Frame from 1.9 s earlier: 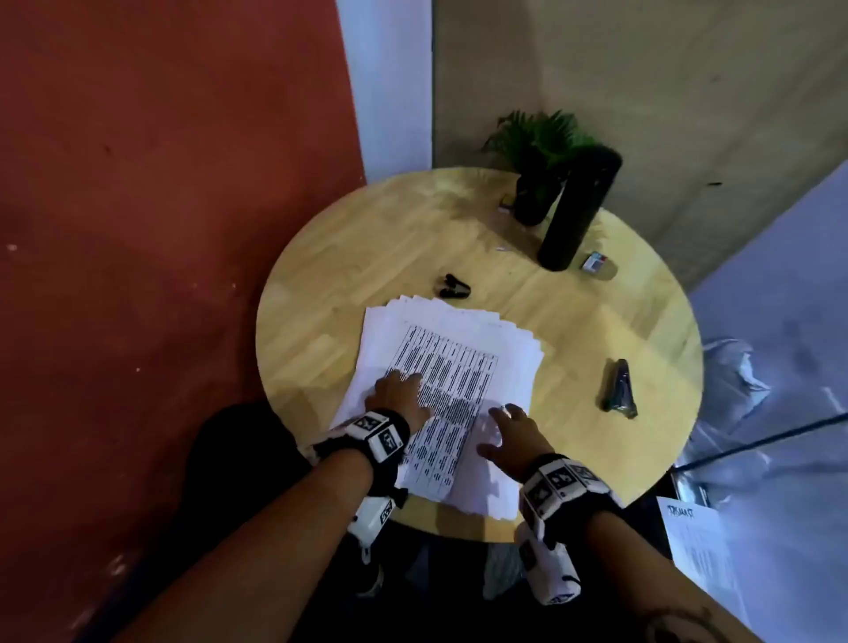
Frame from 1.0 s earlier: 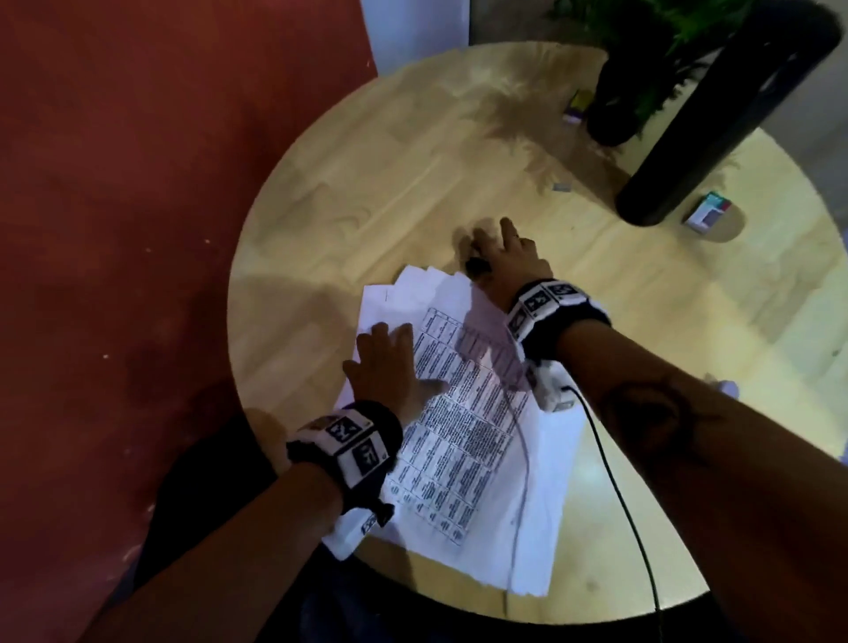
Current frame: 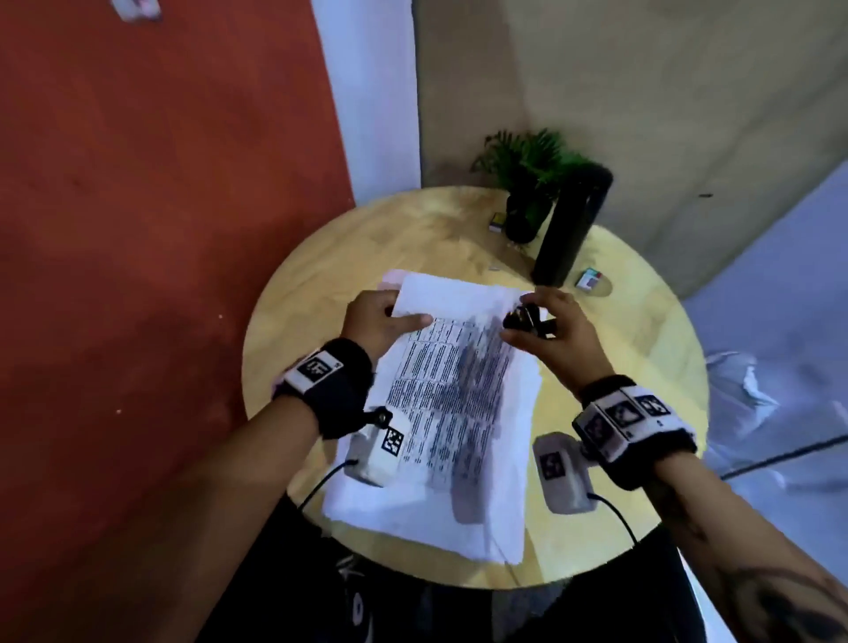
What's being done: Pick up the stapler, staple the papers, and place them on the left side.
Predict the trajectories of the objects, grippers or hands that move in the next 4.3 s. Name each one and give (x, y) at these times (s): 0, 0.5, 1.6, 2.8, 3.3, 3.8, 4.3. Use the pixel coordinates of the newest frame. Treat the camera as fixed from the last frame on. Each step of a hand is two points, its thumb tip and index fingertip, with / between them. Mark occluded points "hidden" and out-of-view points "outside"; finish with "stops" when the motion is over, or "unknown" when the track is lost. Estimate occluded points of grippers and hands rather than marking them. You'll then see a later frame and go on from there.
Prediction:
small black stapler-like tool: (526, 320) (593, 265) (621, 295) (562, 308) (585, 295) (620, 263) (583, 278)
set of printed sheets: (448, 398) (441, 322) (512, 450) (478, 473) (497, 482) (535, 430) (452, 360)
left hand: (429, 320)/(424, 304) (435, 216)/(400, 200) (522, 270)/(493, 263) (522, 300)/(502, 288) (527, 281)/(516, 258) (568, 235)/(544, 219) (469, 234)/(439, 198)
right hand: (503, 337)/(518, 304) (551, 310)/(528, 236) (547, 307)/(548, 207) (531, 302)/(494, 243) (522, 284)/(508, 232) (536, 266)/(539, 210) (554, 283)/(557, 244)

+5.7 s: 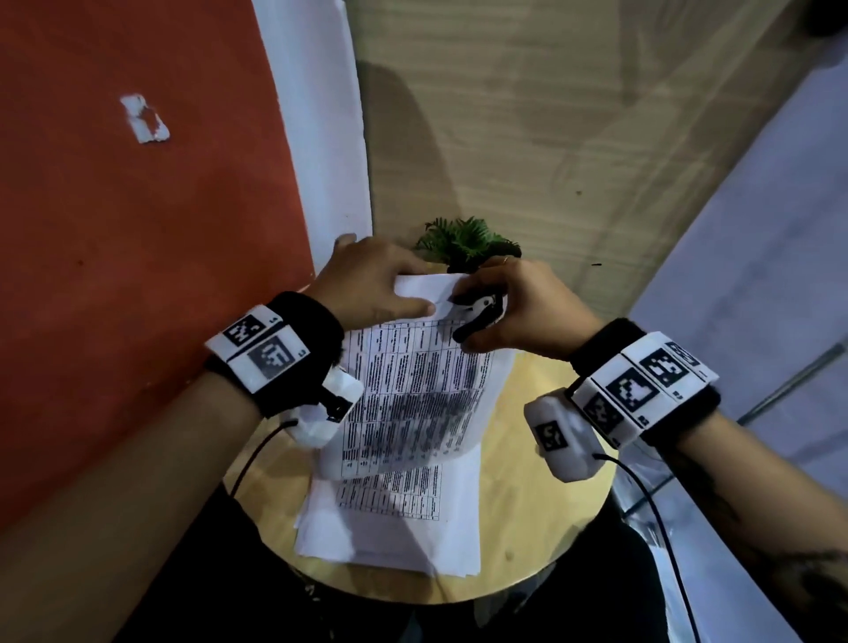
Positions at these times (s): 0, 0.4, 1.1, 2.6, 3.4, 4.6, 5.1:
small black stapler-like tool: (478, 310) (476, 301) (461, 309) (461, 307) (506, 292) (467, 266) (436, 302)
set of printed sheets: (417, 382) (416, 385) (427, 411) (424, 408) (415, 382) (428, 386) (438, 411)
left hand: (446, 310)/(435, 288) (443, 300)/(440, 294) (448, 299)/(440, 295) (438, 305)/(451, 282) (423, 295)/(428, 280) (440, 286)/(433, 286) (434, 283)/(431, 291)
right hand: (461, 341)/(453, 296) (454, 322)/(455, 278) (451, 324)/(438, 285) (441, 311)/(436, 290) (508, 252)/(489, 264) (427, 290)/(445, 261) (424, 301)/(427, 263)

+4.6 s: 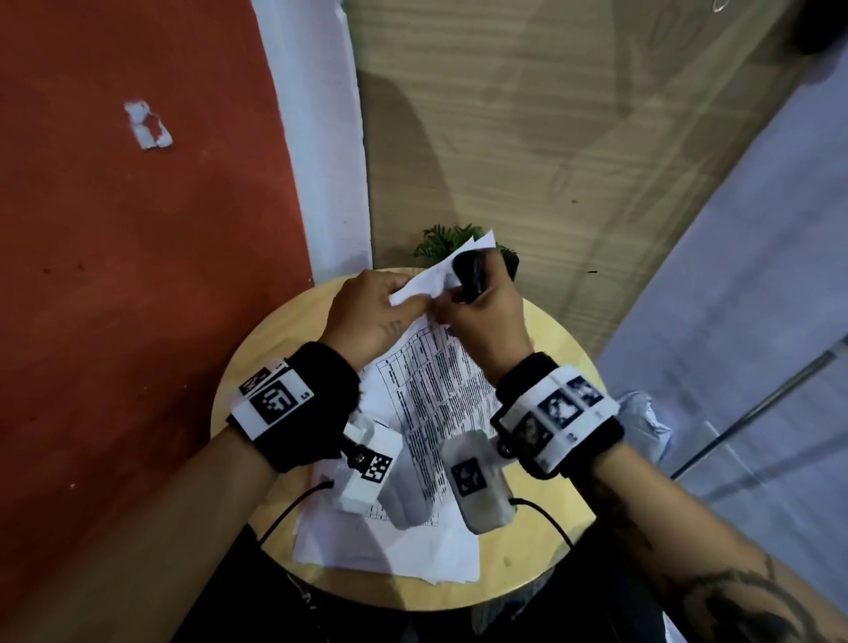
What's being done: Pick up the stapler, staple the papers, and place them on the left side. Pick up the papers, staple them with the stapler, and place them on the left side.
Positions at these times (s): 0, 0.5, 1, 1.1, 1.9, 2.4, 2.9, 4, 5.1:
small black stapler-like tool: (469, 273) (439, 308) (492, 313) (497, 312) (539, 267) (482, 451) (480, 488) (459, 484) (466, 483)
set of printed sheets: (431, 391) (439, 415) (396, 373) (394, 373) (400, 319) (349, 442) (404, 433) (298, 423) (307, 457)
set of printed sheets: (387, 544) (387, 544) (387, 544) (387, 544) (387, 544) (387, 544) (387, 544) (387, 544) (487, 379)
left hand: (444, 292)/(435, 292) (437, 289)/(434, 298) (418, 291)/(400, 292) (412, 293)/(402, 294) (337, 324)/(325, 298) (329, 451)/(296, 460) (384, 451)/(347, 456) (359, 427)/(339, 412) (419, 438)/(399, 422)
right hand: (430, 296)/(448, 268) (427, 308)/(431, 270) (476, 333)/(490, 302) (480, 337)/(490, 308) (488, 281)/(514, 269) (456, 458)/(472, 448) (461, 495)/(478, 483) (446, 500)/(458, 482) (450, 491)/(463, 477)

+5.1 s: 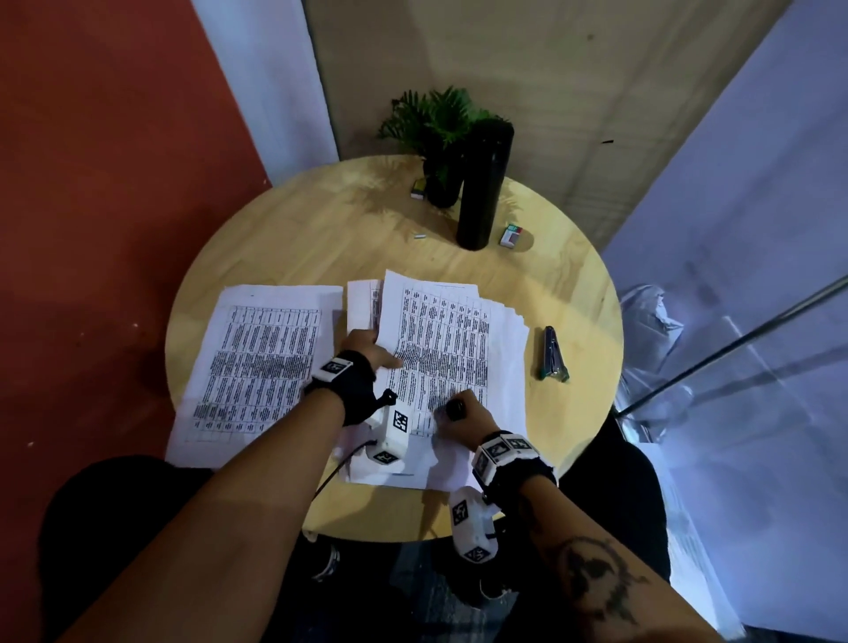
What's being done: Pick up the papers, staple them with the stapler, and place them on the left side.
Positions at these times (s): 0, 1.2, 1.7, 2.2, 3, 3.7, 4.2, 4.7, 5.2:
small black stapler-like tool: (456, 410) (497, 136) (537, 103) (605, 50) (414, 198) (384, 205) (382, 208) (387, 211) (414, 234)
left hand: (400, 365)/(379, 347) (401, 204)/(357, 121) (404, 221)/(376, 157) (384, 180)/(385, 155) (392, 179)/(393, 133) (396, 218)/(385, 179) (394, 230)/(393, 187) (368, 227)/(370, 183) (372, 246)/(380, 203)
right hand: (439, 418)/(452, 403) (478, 167)/(448, 101) (512, 145)/(476, 75) (504, 70)/outside (415, 245)/(374, 164) (403, 213)/(387, 193) (424, 239)/(406, 213) (426, 238)/(402, 213) (397, 251)/(397, 236)

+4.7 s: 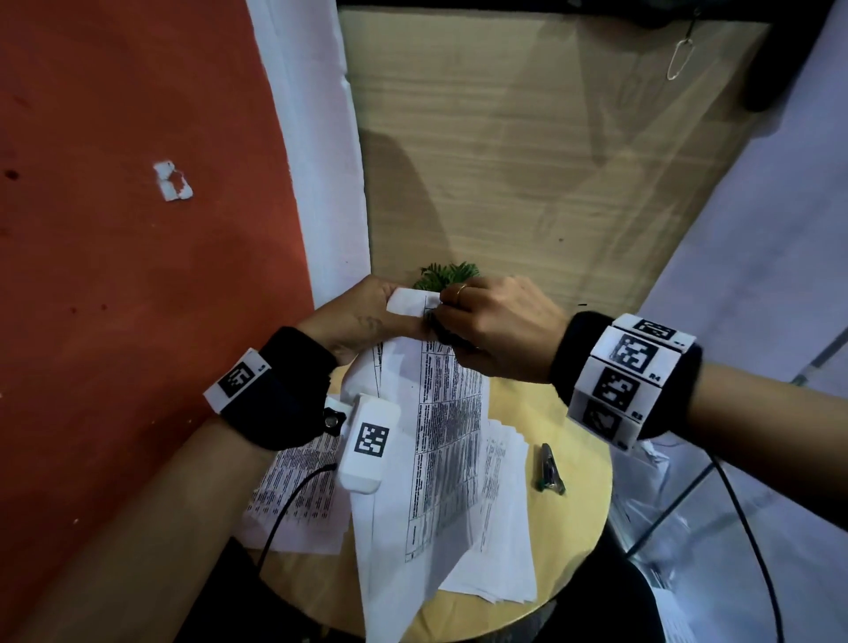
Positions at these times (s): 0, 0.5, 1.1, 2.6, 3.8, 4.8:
small black stapler-like tool: (445, 330) (460, 340) (481, 318) (468, 319) (460, 325) (452, 338)
set of printed sheets: (435, 451) (440, 453) (448, 396) (422, 392) (458, 403) (449, 449)
left hand: (435, 337)/(442, 316) (435, 348)/(444, 326) (454, 313)/(435, 291) (410, 327)/(400, 305) (456, 317)/(451, 315) (429, 342)/(437, 330)
right hand: (464, 345)/(453, 331) (455, 346)/(449, 342) (464, 326)/(467, 314) (450, 345)/(452, 307) (454, 345)/(442, 304) (455, 356)/(442, 330)

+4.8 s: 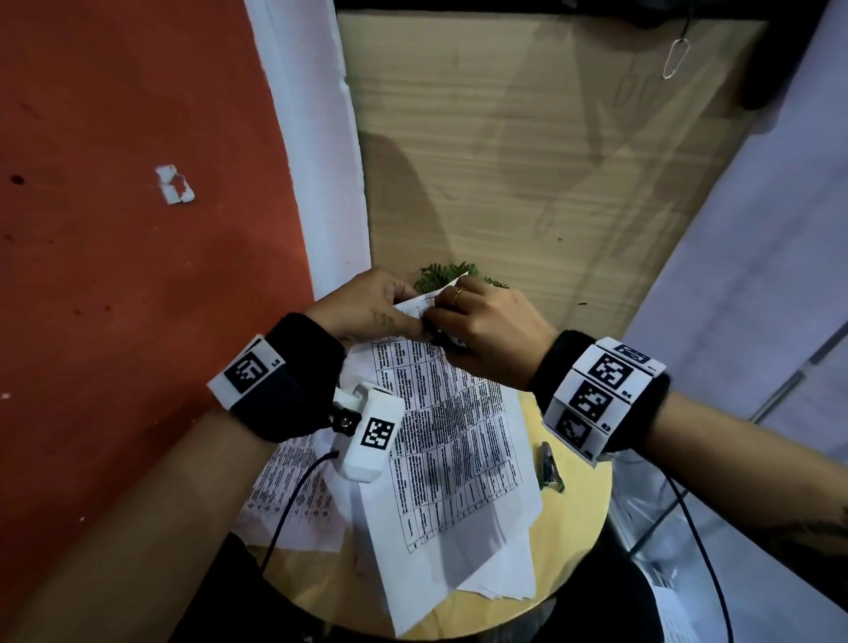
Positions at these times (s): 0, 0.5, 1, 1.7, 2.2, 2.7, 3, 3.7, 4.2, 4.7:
small black stapler-like tool: (447, 335) (438, 332) (457, 325) (462, 317) (476, 319) (482, 350) (465, 354) (465, 321) (465, 473) (459, 500)
set of printed sheets: (444, 444) (444, 442) (452, 435) (454, 425) (443, 409) (409, 376) (404, 363) (409, 339) (303, 456) (305, 461)
left hand: (424, 340)/(431, 328) (422, 340)/(431, 328) (432, 321)/(443, 311) (428, 318)/(443, 307) (419, 307)/(419, 305) (408, 314)/(403, 316) (397, 323)/(387, 328) (366, 347)/(358, 333) (267, 451)/(255, 444) (269, 433)/(240, 417)
right hand: (450, 353)/(437, 328) (438, 342)/(434, 330) (441, 335)/(437, 311) (435, 330)/(438, 301) (450, 330)/(454, 308) (463, 360)/(467, 342) (449, 382)/(439, 345) (468, 334)/(466, 311) (444, 477)/(457, 475) (450, 506)/(454, 503)

